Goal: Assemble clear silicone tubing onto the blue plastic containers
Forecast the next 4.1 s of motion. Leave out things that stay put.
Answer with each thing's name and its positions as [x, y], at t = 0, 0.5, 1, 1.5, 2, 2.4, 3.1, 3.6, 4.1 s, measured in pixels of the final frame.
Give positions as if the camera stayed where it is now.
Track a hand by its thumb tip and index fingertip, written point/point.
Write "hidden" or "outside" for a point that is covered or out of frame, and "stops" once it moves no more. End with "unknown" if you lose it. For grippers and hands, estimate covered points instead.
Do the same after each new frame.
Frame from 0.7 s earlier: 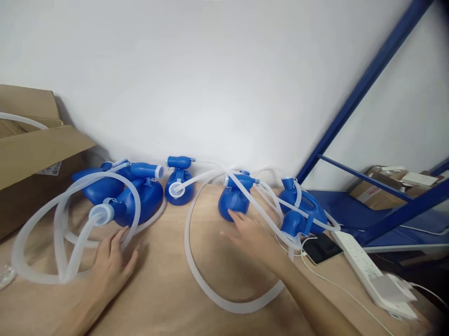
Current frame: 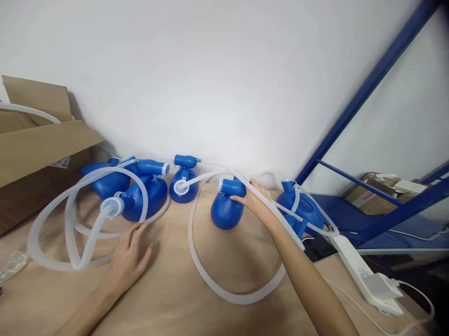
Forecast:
blue plastic container with handle: [227, 210] [210, 239] [211, 243] [211, 243] [218, 240] [217, 243] [217, 239] [219, 243] [220, 242]
narrow blue funnel with nozzle: [233, 189] [209, 212] [217, 217] [211, 214] [224, 209] [228, 207] [218, 212] [222, 217] [225, 215]
clear silicone tube: [232, 298] [229, 311] [233, 311] stops
white ring cap with lid: [220, 186] [190, 209] [200, 212] [196, 211] [211, 207] [214, 206] [204, 210] [177, 223] [175, 231]
left hand: [149, 241]/[149, 221] [199, 225]/[191, 198] [202, 206]/[208, 205] [197, 199]/[203, 202] [209, 217]/[211, 214] [222, 214]/[219, 220] [211, 220]/[206, 221] [178, 229]/[172, 231] [178, 232]/[180, 226]
right hand: [232, 196]/[243, 184] [251, 181]/[235, 174] [211, 229]/[214, 203] [207, 224]/[214, 205] [218, 219]/[221, 198] [222, 219]/[224, 196] [214, 222]/[218, 203] [221, 234]/[217, 202] [243, 220]/[238, 211]

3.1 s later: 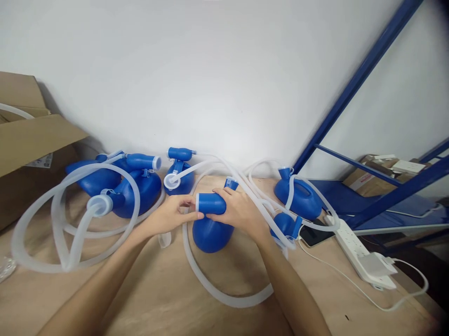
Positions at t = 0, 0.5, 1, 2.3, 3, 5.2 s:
white ring cap with lid: [196, 203] [169, 218] [169, 226] [172, 229] stops
left hand: [204, 213]/[200, 213] [171, 223]/[164, 226] [173, 227]/[175, 220] [209, 219]/[209, 194] [210, 213]/[207, 201] [208, 213]/[207, 196]
right hand: [209, 214]/[212, 195] [216, 226]/[211, 194] [239, 211]/[234, 202] [231, 212]/[229, 199] [221, 212]/[233, 205] [222, 193]/[223, 190]

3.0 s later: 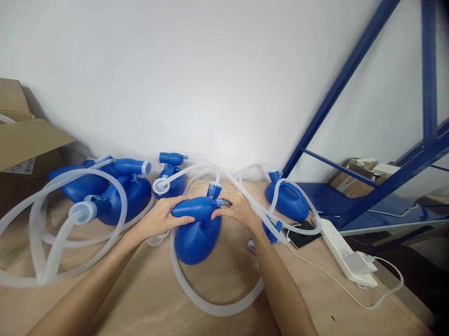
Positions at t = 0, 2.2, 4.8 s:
blue plastic container with handle: [196, 240] [198, 237] [226, 244]
narrow blue funnel with nozzle: [194, 209] [193, 209] [240, 231]
left hand: [197, 218]/[195, 205] [195, 217]/[195, 201] [214, 191]/[203, 200]
right hand: [208, 215]/[221, 209] [211, 197]/[212, 194] [213, 211]/[214, 204]

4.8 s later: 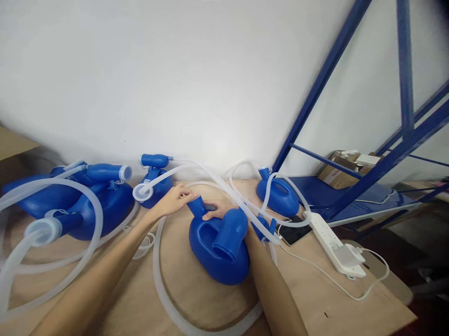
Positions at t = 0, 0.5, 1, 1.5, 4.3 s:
blue plastic container with handle: [216, 250] [213, 255] [213, 258] [213, 264] [186, 264]
narrow blue funnel with nozzle: [231, 234] [231, 240] [231, 241] [234, 245] [191, 251]
clear silicone tube: [200, 331] outside outside outside [210, 321]
thin white plastic ring: [194, 198] [188, 205] [185, 204] [181, 204] [128, 251]
left hand: [201, 193]/[190, 204] [200, 202]/[180, 210] [198, 207]/[182, 210] [196, 199]/[176, 207] [180, 209]/[182, 212]
right hand: [202, 215]/[202, 207] [195, 227]/[192, 222] [196, 230]/[189, 216] [197, 235]/[186, 217] [249, 200]/[251, 194]

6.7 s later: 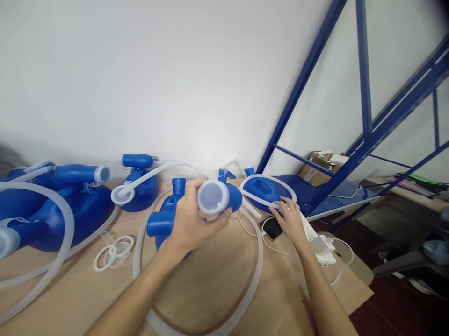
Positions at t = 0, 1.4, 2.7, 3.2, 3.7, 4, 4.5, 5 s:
blue plastic container with handle: [260, 192] [260, 192] [263, 193] [262, 194] [273, 209] [290, 235] [238, 257] [235, 257]
wide blue funnel with clip: [223, 198] [233, 206] [246, 189] [246, 189] [282, 251] outside [225, 268] [194, 263]
clear silicone tube: [270, 204] [259, 200] [286, 180] [283, 185] [282, 188] [280, 191] [230, 211] [263, 232]
white ring cap with lid: [213, 197] hidden hidden hidden hidden outside [197, 268] [159, 265]
left hand: [225, 206]/[210, 186] [230, 228]/[228, 215] [237, 227]/[238, 206] [229, 228]/[228, 209] unknown
right hand: [272, 206]/[272, 200] [239, 193]/[239, 190] [262, 177]/[265, 172] [263, 181]/[261, 174] unknown

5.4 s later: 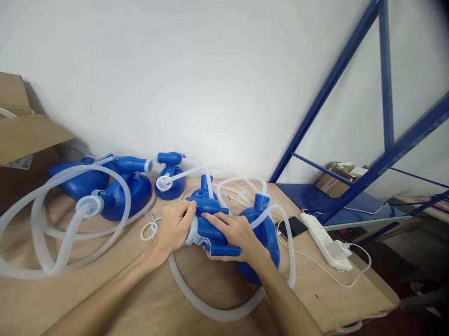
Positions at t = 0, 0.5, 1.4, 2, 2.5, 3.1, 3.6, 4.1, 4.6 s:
wide blue funnel with clip: [214, 234] [206, 225] [206, 228] [209, 231] [219, 249] [232, 249] [211, 258] [195, 230] [198, 234]
clear silicone tube: [282, 215] [282, 217] [279, 220] [276, 220] [289, 229] [309, 258] [311, 248] [298, 240] [289, 236]
white ring cap with lid: [191, 231] [181, 216] [185, 219] [186, 218] [142, 278] [155, 232] stops
left hand: [195, 200]/[190, 221] [177, 189]/[177, 206] [174, 232]/[165, 240] [190, 237]/[176, 241] [145, 288]/[151, 278] [161, 237]/[163, 230] [208, 265]/[219, 235] [198, 233]/[194, 211] [200, 237]/[196, 217]
right hand: [205, 262]/[201, 214] [204, 242]/[200, 204] [205, 247]/[198, 209] [209, 252]/[199, 213] [222, 266]/[207, 228] [231, 269]/[231, 232] [218, 272]/[220, 233] [241, 240]/[235, 234] [237, 226]/[227, 224]

